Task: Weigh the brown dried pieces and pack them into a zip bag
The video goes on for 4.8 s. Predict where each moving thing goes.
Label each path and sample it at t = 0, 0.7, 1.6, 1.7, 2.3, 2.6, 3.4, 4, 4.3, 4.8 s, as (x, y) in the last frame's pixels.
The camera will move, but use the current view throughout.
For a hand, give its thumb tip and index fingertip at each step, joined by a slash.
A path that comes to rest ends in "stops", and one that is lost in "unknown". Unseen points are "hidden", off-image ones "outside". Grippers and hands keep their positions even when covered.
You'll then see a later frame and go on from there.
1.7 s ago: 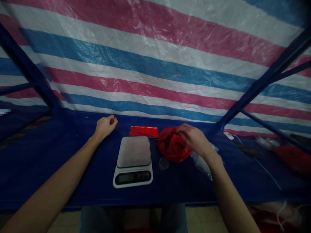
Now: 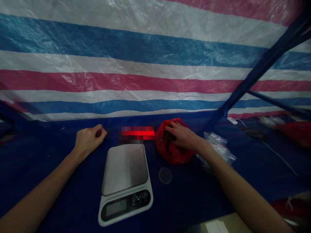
handful of brown dried pieces: hidden (168, 138) (184, 128) (188, 127) (180, 141) (170, 162) (170, 171) stops
left hand: (103, 130)/(100, 136) (103, 131)/(99, 137) (103, 131)/(99, 137) (104, 131)/(99, 137) (106, 133)/(102, 138) (105, 132)/(101, 137) (108, 134)/(104, 139) (107, 133)/(103, 137) (108, 134)/(107, 137) (107, 133)/(103, 136)
right hand: (172, 140)/(162, 130) (163, 132)/(163, 134) (178, 112)/(178, 118) (181, 107)/(181, 115) (173, 113)/(173, 124) (157, 138)/(156, 146) (161, 149)/(159, 156) (160, 151)/(158, 160) (159, 151)/(157, 163) (159, 152)/(158, 163)

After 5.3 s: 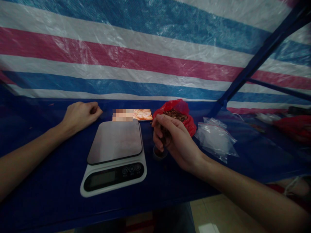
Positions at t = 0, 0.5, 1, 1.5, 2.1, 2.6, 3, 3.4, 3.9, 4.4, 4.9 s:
handful of brown dried pieces: (165, 137) (164, 137) (163, 133) (163, 134) (161, 138) (159, 141) (161, 149) (160, 154) (157, 161) (157, 165) (157, 165)
right hand: (157, 114)/(154, 127) (155, 119)/(154, 131) (159, 118)/(155, 131) (159, 117)/(158, 136) (158, 118)/(152, 133) (157, 120)/(150, 133) (158, 122)/(152, 136) (159, 123)/(152, 138) (164, 125)/(155, 147) (166, 130)/(151, 151) (166, 132)/(148, 150)

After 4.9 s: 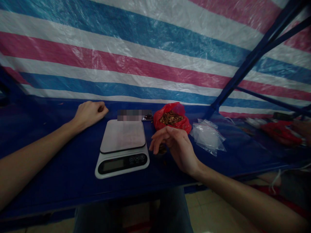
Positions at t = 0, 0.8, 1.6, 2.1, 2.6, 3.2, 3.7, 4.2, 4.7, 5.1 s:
small clear plastic cup: (160, 150) (160, 150) (160, 150) (156, 142) (155, 140) stops
handful of brown dried pieces: (161, 148) (161, 148) (161, 148) (157, 141) (154, 139) stops
left hand: (106, 108)/(102, 113) (106, 109)/(101, 113) (106, 109)/(102, 113) (106, 109)/(101, 113) (106, 109)/(102, 114) (105, 109)/(102, 113) (105, 109)/(103, 114) (110, 109)/(108, 115) (96, 104)/(94, 111) (96, 104)/(92, 111)
right hand: (167, 125)/(152, 139) (169, 130)/(148, 149) (162, 158)/(162, 129) (157, 148)/(163, 143) (166, 155)/(169, 154) (159, 141)/(160, 141) (160, 135)/(161, 134) (145, 151)/(143, 152) (146, 160)/(143, 164) (142, 164)/(148, 170)

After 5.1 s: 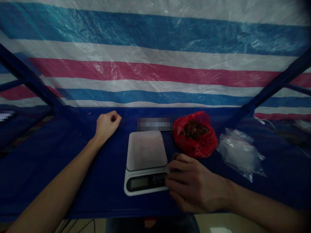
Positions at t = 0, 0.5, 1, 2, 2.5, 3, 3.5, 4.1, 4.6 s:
small clear plastic cup: (176, 157) (176, 157) (176, 157) (176, 157) (176, 157) (176, 157) (176, 157) (176, 153) (151, 141)
handful of brown dried pieces: (176, 155) (176, 155) (176, 155) (176, 155) (176, 155) (176, 155) (176, 155) (175, 152) (151, 139)
left hand: (118, 115)/(115, 122) (120, 116)/(117, 122) (125, 117)/(121, 123) (127, 118)/(124, 123) (126, 117)/(123, 123) stops
right hand: (168, 190)/(173, 195) (179, 149)/(183, 153) (174, 163)/(173, 154) (168, 198)/(166, 196) (171, 186)/(173, 192) (169, 187)/(174, 195) (174, 180)/(175, 191) (175, 161)/(168, 154) (150, 145)/(142, 133)

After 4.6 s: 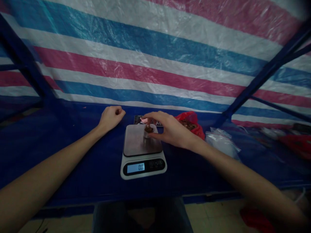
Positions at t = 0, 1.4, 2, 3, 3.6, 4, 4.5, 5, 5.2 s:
small clear plastic cup: (148, 132) (149, 135) (149, 135) (149, 135) (149, 135) (149, 135) (149, 135) (144, 127) (143, 117)
small clear zip bag: hidden (216, 138) (227, 126) (131, 107) (130, 114) (129, 114) (128, 114) (130, 117) (130, 118)
handful of brown dried pieces: (149, 129) (149, 130) (149, 130) (149, 130) (149, 130) (149, 130) (149, 130) (144, 123) (143, 116)
left hand: (124, 112)/(120, 117) (125, 111)/(122, 117) (127, 110)/(123, 116) (133, 109)/(134, 113) (132, 113)/(137, 107) (133, 119)/(138, 110) (131, 115)/(135, 109) (133, 118)/(134, 116) (134, 119)/(136, 116)
right hand: (148, 133)/(142, 121) (210, 139)/(213, 135) (230, 114)/(227, 114) (132, 108)/(130, 106) (139, 110)/(134, 113) (127, 121)/(133, 127) (163, 128)/(146, 123) (147, 135)/(142, 129) (143, 125)/(139, 118)

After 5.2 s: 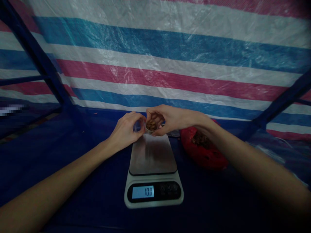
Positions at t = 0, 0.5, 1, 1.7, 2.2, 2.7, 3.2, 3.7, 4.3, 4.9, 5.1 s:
small clear plastic cup: (153, 126) (151, 118) (150, 119) (147, 119) (144, 118) (143, 118) (139, 119) (147, 104) (181, 134) (181, 151) (184, 154)
small clear zip bag: (138, 126) (137, 123) (137, 123) (137, 123) (136, 123) (135, 123) (134, 122) (135, 120) (133, 117) (133, 116) (145, 124)
handful of brown dried pieces: (152, 125) (146, 119) (144, 120) (142, 120) (141, 120) (139, 121) (137, 121) (134, 122) (134, 122) (135, 120) (147, 133)
left hand: (143, 127)/(145, 124) (144, 126)/(144, 120) (146, 125)/(142, 120) (146, 125)/(142, 121) (144, 126)/(142, 120) (144, 125)/(142, 121) (143, 124)/(142, 118) (142, 120)/(141, 120) (140, 109)/(134, 111) (137, 106)/(137, 115) (152, 118)/(150, 124)
right hand: (153, 136)/(148, 127) (147, 128)/(144, 118) (144, 128)/(144, 123) (145, 126)/(143, 117) (145, 124)/(145, 119) (145, 122)/(141, 118) (143, 121)/(134, 119) (148, 108)/(136, 98) (175, 138)/(180, 132) (175, 156)/(182, 162) (175, 155)/(183, 159)

